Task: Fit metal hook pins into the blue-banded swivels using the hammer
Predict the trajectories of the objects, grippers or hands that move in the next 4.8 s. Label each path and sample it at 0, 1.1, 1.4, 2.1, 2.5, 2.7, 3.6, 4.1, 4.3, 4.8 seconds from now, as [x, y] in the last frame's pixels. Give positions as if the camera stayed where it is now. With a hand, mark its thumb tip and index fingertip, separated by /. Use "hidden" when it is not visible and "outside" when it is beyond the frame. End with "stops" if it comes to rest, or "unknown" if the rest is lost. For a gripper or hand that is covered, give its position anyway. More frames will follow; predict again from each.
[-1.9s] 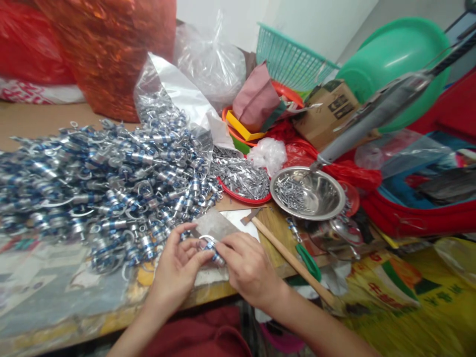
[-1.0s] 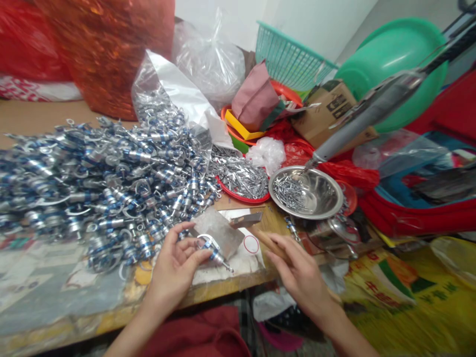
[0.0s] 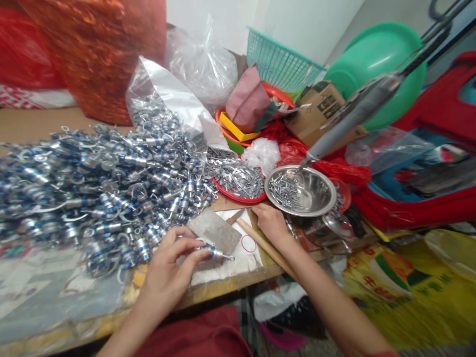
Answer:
left hand: [207, 249]/[209, 249] [210, 252]/[214, 242] [209, 253]/[217, 237] [209, 254]/[213, 255] [211, 254]/[215, 259] [212, 257]/[208, 237] [211, 251]/[196, 231] stops
right hand: [259, 213]/[252, 214] [235, 230]/[230, 227] [217, 252]/[210, 252] [227, 271]/[217, 266] [232, 263]/[216, 263] [221, 266]/[213, 261] [239, 186]/[235, 186] [232, 188]/[228, 186] [228, 194]/[223, 190] [218, 243]/[210, 233]

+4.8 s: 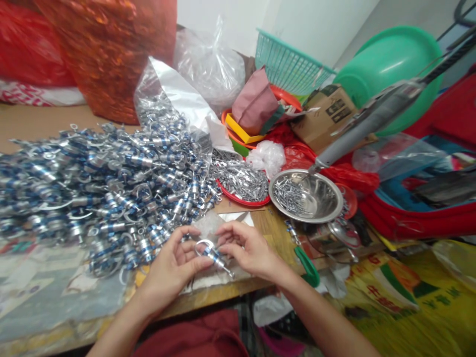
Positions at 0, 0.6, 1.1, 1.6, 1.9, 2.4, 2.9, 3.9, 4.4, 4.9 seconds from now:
wooden-handled hammer: [274, 254] [274, 254] [274, 254] [274, 255] [285, 263] [278, 260] [275, 259] [270, 248] [273, 253] [273, 253]
blue-banded metal swivel: [213, 255] [210, 254] [213, 257] [211, 257] [213, 257] [206, 258] [203, 260] hidden hidden outside
left hand: [214, 258]/[199, 234] [213, 258]/[199, 234] [215, 258]/[200, 233] [213, 258]/[199, 235] [214, 258]/[199, 235] [197, 255]/[183, 232] [209, 260]/[191, 241] unknown
right hand: [222, 247]/[214, 237] [227, 249]/[217, 246] [217, 247]/[214, 249] [262, 247]/[259, 236] [274, 264]/[260, 241] [268, 256]/[261, 237] [273, 258]/[264, 235] [257, 240]/[255, 227] [254, 213]/[250, 209] [237, 190]/[236, 189]

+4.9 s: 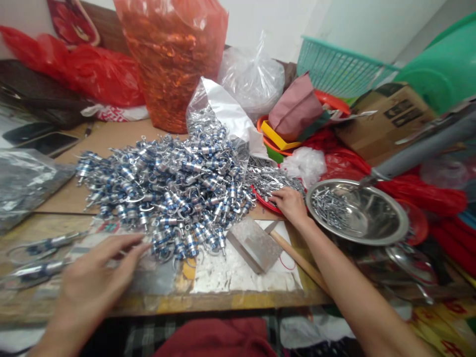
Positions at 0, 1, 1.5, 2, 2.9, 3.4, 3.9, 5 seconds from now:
blue-banded metal swivel: hidden [245, 248] [246, 247] [255, 260] [261, 270] [259, 267] [256, 262] [247, 259]
left hand: [147, 249]/[147, 241] [255, 255]/[250, 234] [248, 251]/[252, 242] [257, 262]/[260, 259] [256, 261]/[255, 263] [258, 259]/[253, 247] [255, 254]/[240, 228] [248, 255]/[231, 233]
right hand: [271, 196]/[269, 195] [257, 234]/[254, 233] [255, 245]/[248, 244] [268, 261]/[259, 263] [271, 294]/[257, 285] [266, 277]/[258, 266] [273, 275]/[267, 243] [277, 206]/[274, 201]

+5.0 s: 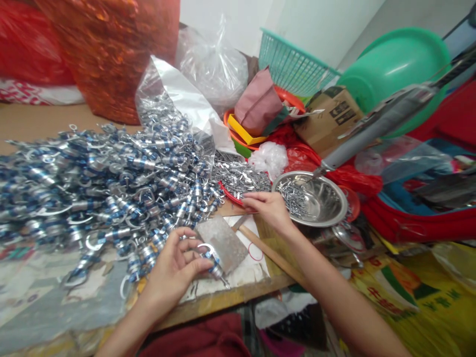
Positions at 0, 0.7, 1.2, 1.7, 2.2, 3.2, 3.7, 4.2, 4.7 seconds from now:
wooden-handled hammer: [272, 255] [272, 255] [278, 253] [280, 285] [273, 254] [276, 259] stops
blue-banded metal swivel: [212, 262] [210, 259] [212, 263] [213, 264] [213, 264] [215, 257] [217, 258] [222, 262] [219, 263]
left hand: [212, 258]/[194, 236] [212, 258]/[195, 237] [213, 258]/[194, 237] [213, 259]/[194, 237] [213, 258]/[208, 244] [213, 260]/[212, 244] [214, 259]/[218, 244] [215, 259]/[218, 261] [216, 260]/[217, 254]
right hand: [244, 201]/[241, 197] [225, 271]/[209, 258] [268, 248]/[264, 240] [270, 283]/[250, 259] [261, 220]/[254, 214] [226, 245]/[214, 242] [227, 253]/[221, 238] [228, 273]/[227, 259] [229, 268]/[219, 262]

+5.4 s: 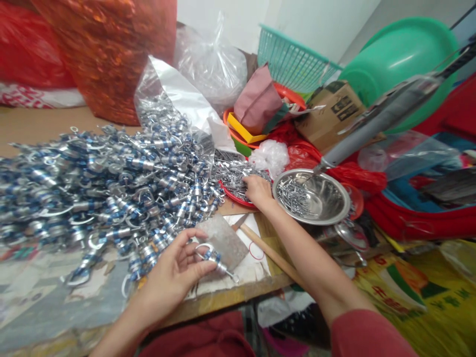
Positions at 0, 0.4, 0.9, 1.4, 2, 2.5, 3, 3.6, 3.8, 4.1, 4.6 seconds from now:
wooden-handled hammer: [274, 256] [274, 256] [274, 256] [274, 256] [274, 256] [274, 256] [274, 256] [281, 257] [293, 272] [280, 284] [274, 249]
left hand: [216, 259]/[209, 241] [211, 259]/[208, 251] [212, 255]/[205, 250] [208, 254]/[198, 243] [208, 255]/[198, 240] [207, 254]/[198, 239] [207, 254]/[198, 239] [209, 253]/[197, 239] [210, 253]/[196, 238] [211, 252]/[197, 234] [211, 253]/[211, 256]
right hand: [250, 189]/[242, 184] [260, 185]/[253, 180] [249, 186]/[246, 183] [237, 216]/[231, 215] [214, 252]/[208, 247] [219, 253]/[200, 250] [212, 246]/[199, 234] [268, 250]/[262, 237] [277, 269]/[263, 241] [269, 279]/[245, 253] [256, 214]/[249, 211]

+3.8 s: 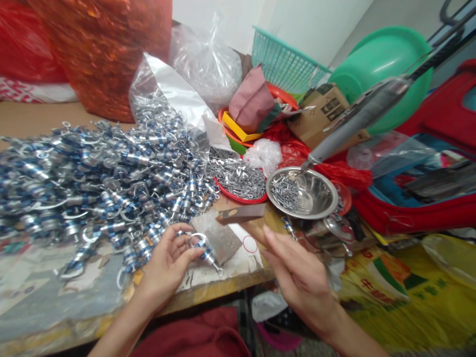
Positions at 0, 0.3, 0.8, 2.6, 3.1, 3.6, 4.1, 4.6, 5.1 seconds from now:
wooden-handled hammer: [279, 254] [268, 267] [266, 240] stops
blue-banded metal swivel: [207, 254] [208, 254] [210, 249] [217, 247] [215, 248] [216, 247] [211, 247] [213, 249] [213, 251]
left hand: [204, 245]/[191, 231] [205, 244]/[192, 228] [206, 244]/[206, 248] [212, 247]/[213, 250] [213, 248]/[214, 251] [211, 249]/[206, 239] [209, 248]/[214, 245] [208, 246]/[208, 248] [208, 250]/[209, 257]
right hand: [268, 257]/[254, 231] [261, 267]/[238, 243] [250, 209]/[243, 206] [257, 172]/[256, 178] [242, 186]/[241, 184] [222, 217]/[218, 221] [214, 239]/[211, 247] [227, 265]/[212, 262] [227, 264]/[211, 259]

